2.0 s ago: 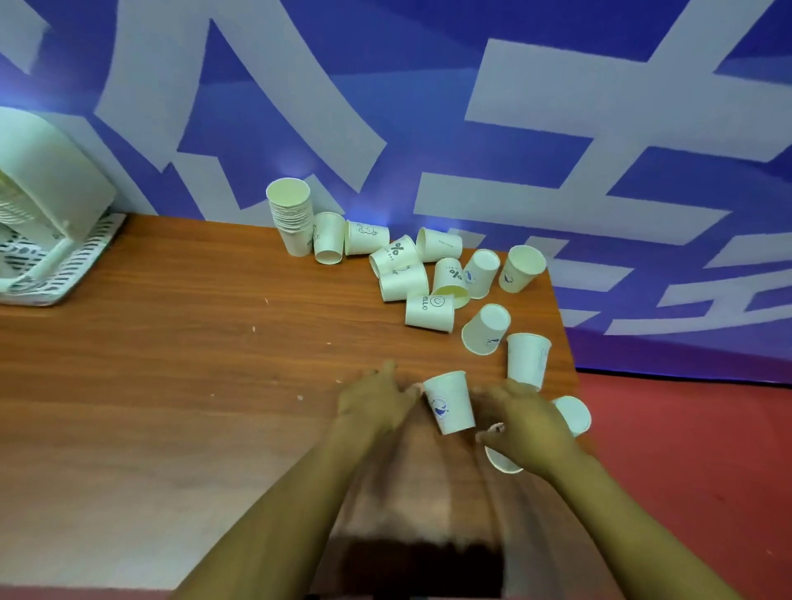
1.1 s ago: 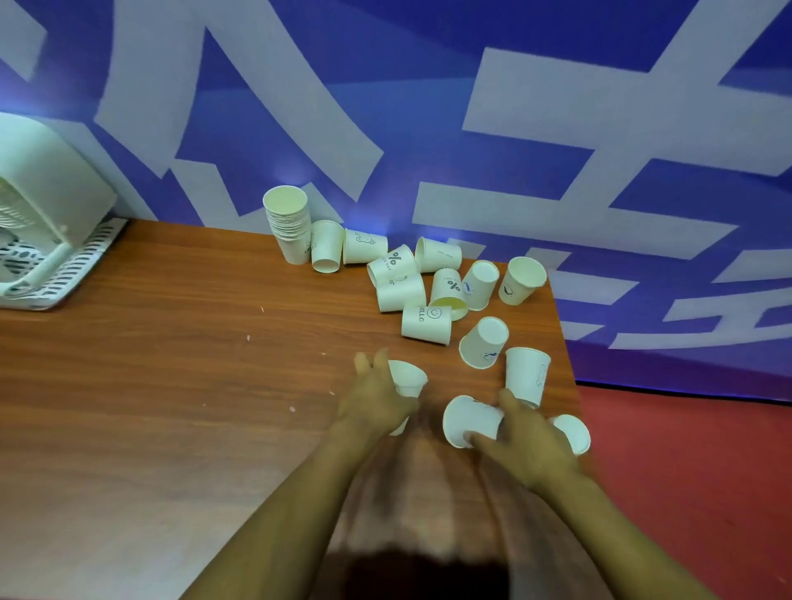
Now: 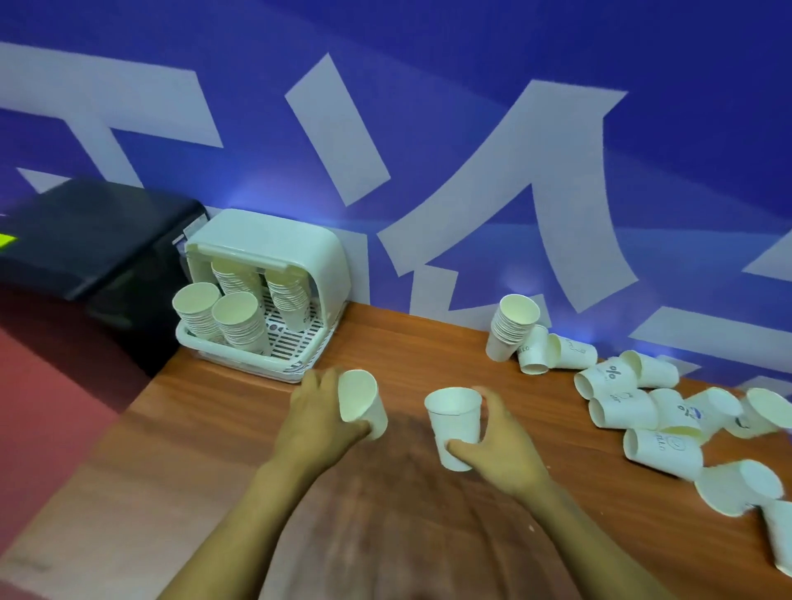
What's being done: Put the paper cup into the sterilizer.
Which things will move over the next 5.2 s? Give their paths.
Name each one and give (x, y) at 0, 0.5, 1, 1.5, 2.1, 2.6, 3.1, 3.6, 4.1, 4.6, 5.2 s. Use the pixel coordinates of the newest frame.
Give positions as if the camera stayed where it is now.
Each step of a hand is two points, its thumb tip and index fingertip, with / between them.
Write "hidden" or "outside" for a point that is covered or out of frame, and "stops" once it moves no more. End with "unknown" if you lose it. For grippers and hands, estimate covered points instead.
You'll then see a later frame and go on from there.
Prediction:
white paper cup with blue logo: (363, 403) (201, 295) (180, 278) (200, 300) (199, 291) stops
white paper cup: (454, 427) (264, 319) (217, 285) (229, 306) (230, 301) stops
white paper cup: (622, 411) (622, 411) (622, 411) (622, 411) (622, 411) (622, 411) (622, 411) (622, 411) (635, 411) (622, 430) (461, 439)
white paper cup with dark lettering: (662, 453) (662, 453) (662, 453) (662, 453) (662, 453) (662, 453) (662, 453) (662, 453) (658, 451) (644, 469) (536, 445)
left hand: (370, 422)/(346, 367) (201, 317)/(199, 266) (175, 297)/(183, 255) (204, 323)/(204, 278) (203, 311)/(201, 268) (226, 326)/(228, 292) (364, 404)/(374, 371) (553, 442)/(552, 407) (643, 423)/(645, 388) (624, 442)/(626, 387) (471, 461)/(456, 414)
right hand: (447, 446)/(469, 387) (261, 348)/(284, 296) (207, 302)/(243, 264) (213, 331)/(250, 290) (224, 322)/(250, 286) (278, 345)/(301, 318) (425, 410)/(440, 388) (624, 462)/(629, 427) (682, 465)/(678, 423) (671, 464)/(650, 427) (541, 462)/(541, 416)

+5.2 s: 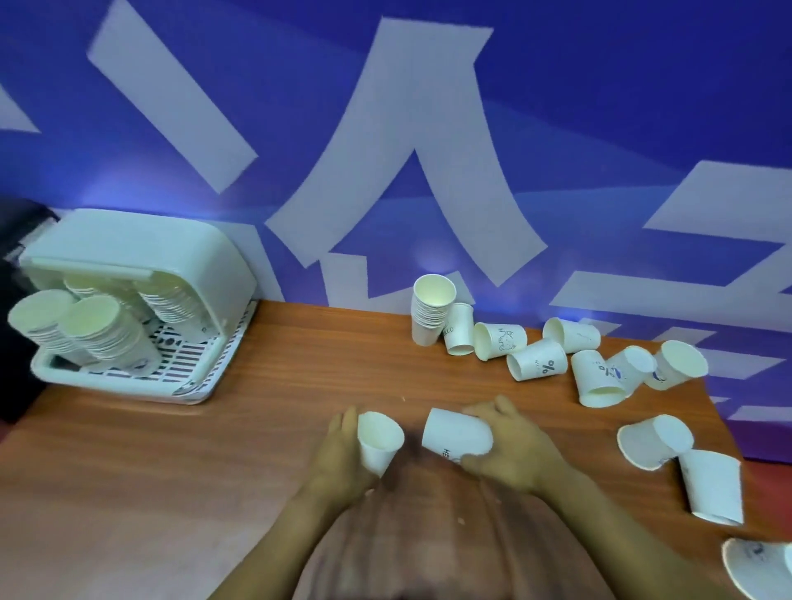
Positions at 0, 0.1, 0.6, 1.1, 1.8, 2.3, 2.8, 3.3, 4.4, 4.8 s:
white paper cup: (379, 443) (345, 439) (168, 401) (168, 338) (145, 365) (145, 365) hidden hidden hidden hidden
white paper cup with dark lettering: (457, 437) (420, 438) (260, 427) (246, 396) (156, 341) (178, 359) stops
white paper cup with cartoon drawing: (500, 340) (500, 340) (500, 340) (500, 340) (500, 340) (500, 340) (500, 340) (500, 340) (510, 350) (491, 368)
white paper cup with percent sign: (537, 361) (537, 361) (537, 361) (537, 361) (537, 361) (537, 361) (537, 361) (537, 361) (535, 382) (541, 382)
left hand: (384, 468)/(368, 417) (350, 464)/(330, 429) (151, 424)/(146, 364) (164, 358)/(157, 302) (142, 392)/(133, 328) (114, 395)/(103, 339) (229, 418)/(229, 357) (425, 414)/(423, 366) (499, 358)/(507, 327) (488, 388)/(480, 345)
right hand: (455, 459)/(457, 406) (414, 460)/(421, 401) (222, 444)/(256, 392) (209, 408)/(239, 357) (122, 349)/(126, 302) (146, 398)/(161, 336) (282, 422)/(300, 385) (475, 411)/(476, 374) (552, 390)/(535, 355) (544, 401)/(543, 359)

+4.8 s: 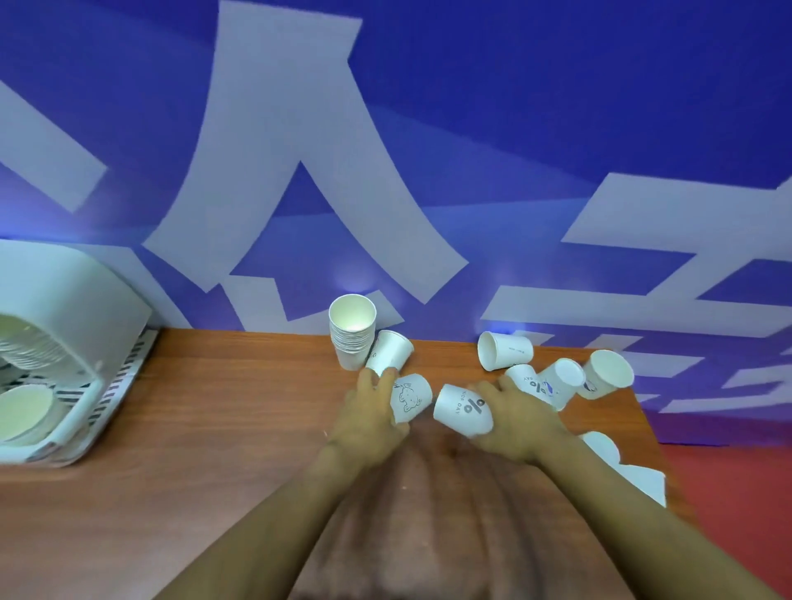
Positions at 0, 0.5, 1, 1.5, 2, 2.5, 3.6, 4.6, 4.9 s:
white paper cup with cartoon drawing: (410, 397) (237, 483) outside outside outside outside hidden hidden hidden
white paper cup with percent sign: (463, 409) (312, 480) (90, 489) (34, 465) (61, 460) outside (13, 408) stops
white paper cup with small print: (389, 354) (389, 354) (389, 354) (389, 354) (389, 354) (389, 354) (389, 354) (448, 391) (448, 391)
left hand: (405, 422)/(398, 372) (241, 501)/(231, 437) outside outside (1, 433)/(20, 370) outside (96, 495)/(118, 419) (453, 415)/(440, 361) (458, 403)/(441, 356)
right hand: (464, 433)/(465, 384) (303, 512)/(319, 433) (52, 514)/(93, 434) outside/(41, 403) (10, 468)/(69, 399) outside (205, 491)/(233, 453) (501, 377)/(502, 344) (493, 370)/(490, 329)

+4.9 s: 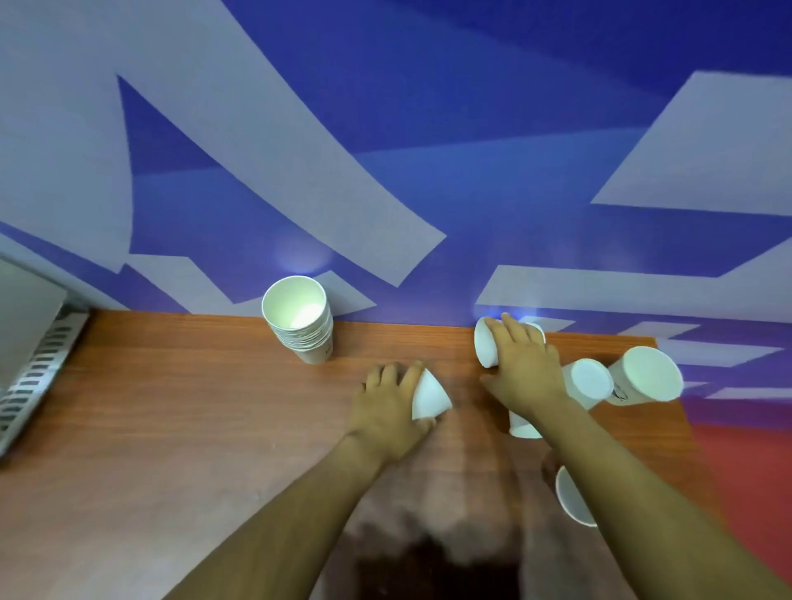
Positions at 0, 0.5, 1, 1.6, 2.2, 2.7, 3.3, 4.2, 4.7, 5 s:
white paper cup with small print: (428, 396) (410, 401) (345, 423) (199, 525) outside outside outside outside hidden hidden
white paper cup with small print: (501, 343) (470, 352) (442, 371) (340, 475) outside outside outside outside outside outside
left hand: (437, 415)/(421, 351) (415, 423)/(401, 352) (345, 459)/(337, 371) (220, 576)/(188, 458) outside outside outside outside outside outside
right hand: (487, 371)/(489, 316) (472, 364)/(466, 308) (439, 391)/(446, 353) (306, 532)/(337, 428) outside outside outside outside outside outside/(51, 513)

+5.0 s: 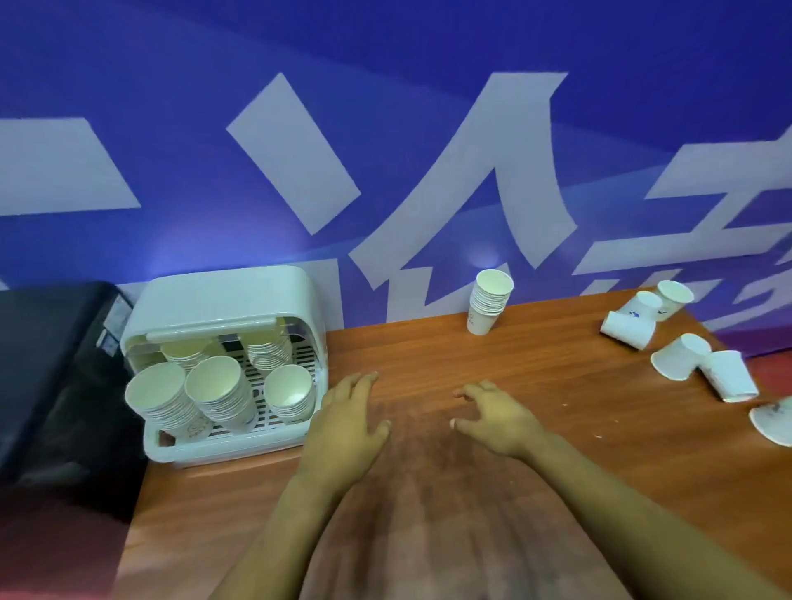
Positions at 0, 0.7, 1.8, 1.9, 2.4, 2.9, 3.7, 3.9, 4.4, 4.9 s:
white paper cup with line drawing: (729, 375) (729, 375) (732, 363) (727, 363) (730, 411) (660, 424) (516, 441) (487, 447) (299, 451) (268, 367)
white paper cup with blue logo: (773, 422) (773, 422) (760, 430) (763, 430) (781, 420) (704, 405) (578, 417) (559, 416) (418, 433) (383, 386)
left hand: (391, 418)/(377, 366) (620, 438)/(588, 394) (774, 379)/(747, 338) (764, 380)/(742, 340) (761, 426)/(719, 374) (698, 448)/(647, 388) (545, 466)/(499, 413) (516, 469)/(466, 420) (306, 478)/(279, 408) (275, 389)/(255, 331)
right hand: (448, 423)/(451, 393) (688, 416)/(669, 395) outside/(775, 391) outside/(776, 391) outside (758, 426)/(757, 393) (609, 443)/(587, 379) (587, 441)/(564, 378) (419, 460)/(409, 395) (370, 411)/(378, 352)

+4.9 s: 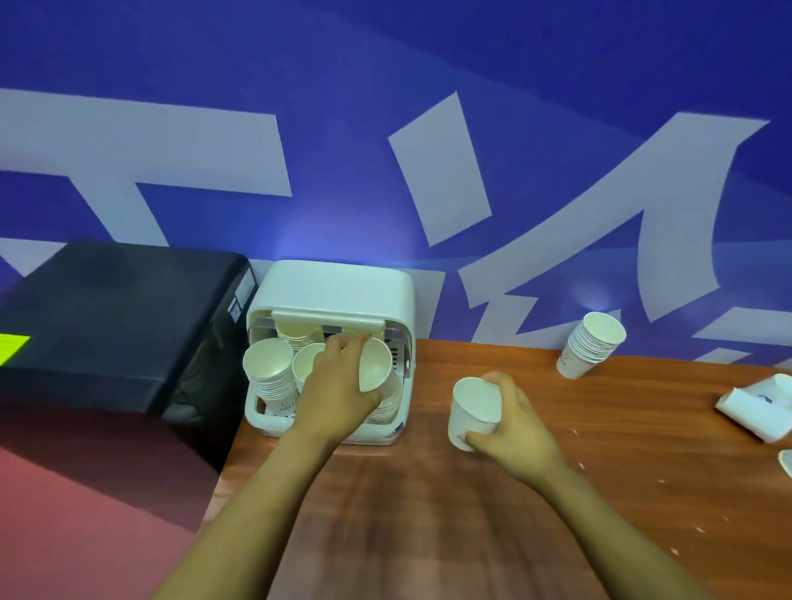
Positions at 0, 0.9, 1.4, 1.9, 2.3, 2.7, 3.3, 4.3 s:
white paper cup with line drawing: (375, 367) (370, 386) hidden hidden hidden hidden hidden hidden
white paper cup with blue logo: (474, 412) (395, 357) (377, 387) stops
white paper cup with percent sign: (755, 414) (755, 414) (755, 414) (755, 414) (755, 414) (755, 414) (755, 414) (764, 430)
left hand: (378, 391)/(370, 331) (369, 419)/(362, 355) (358, 418)/(346, 356) (433, 452)/(432, 410) (612, 510)/(593, 465) (718, 519)/(693, 478) (787, 479)/(761, 432) (771, 438)/(756, 404)
right hand: (463, 436)/(480, 377) (380, 379)/(399, 323) (374, 435)/(392, 369) (511, 474)/(502, 441) (679, 532)/(652, 492) (786, 552)/(755, 515) outside outside

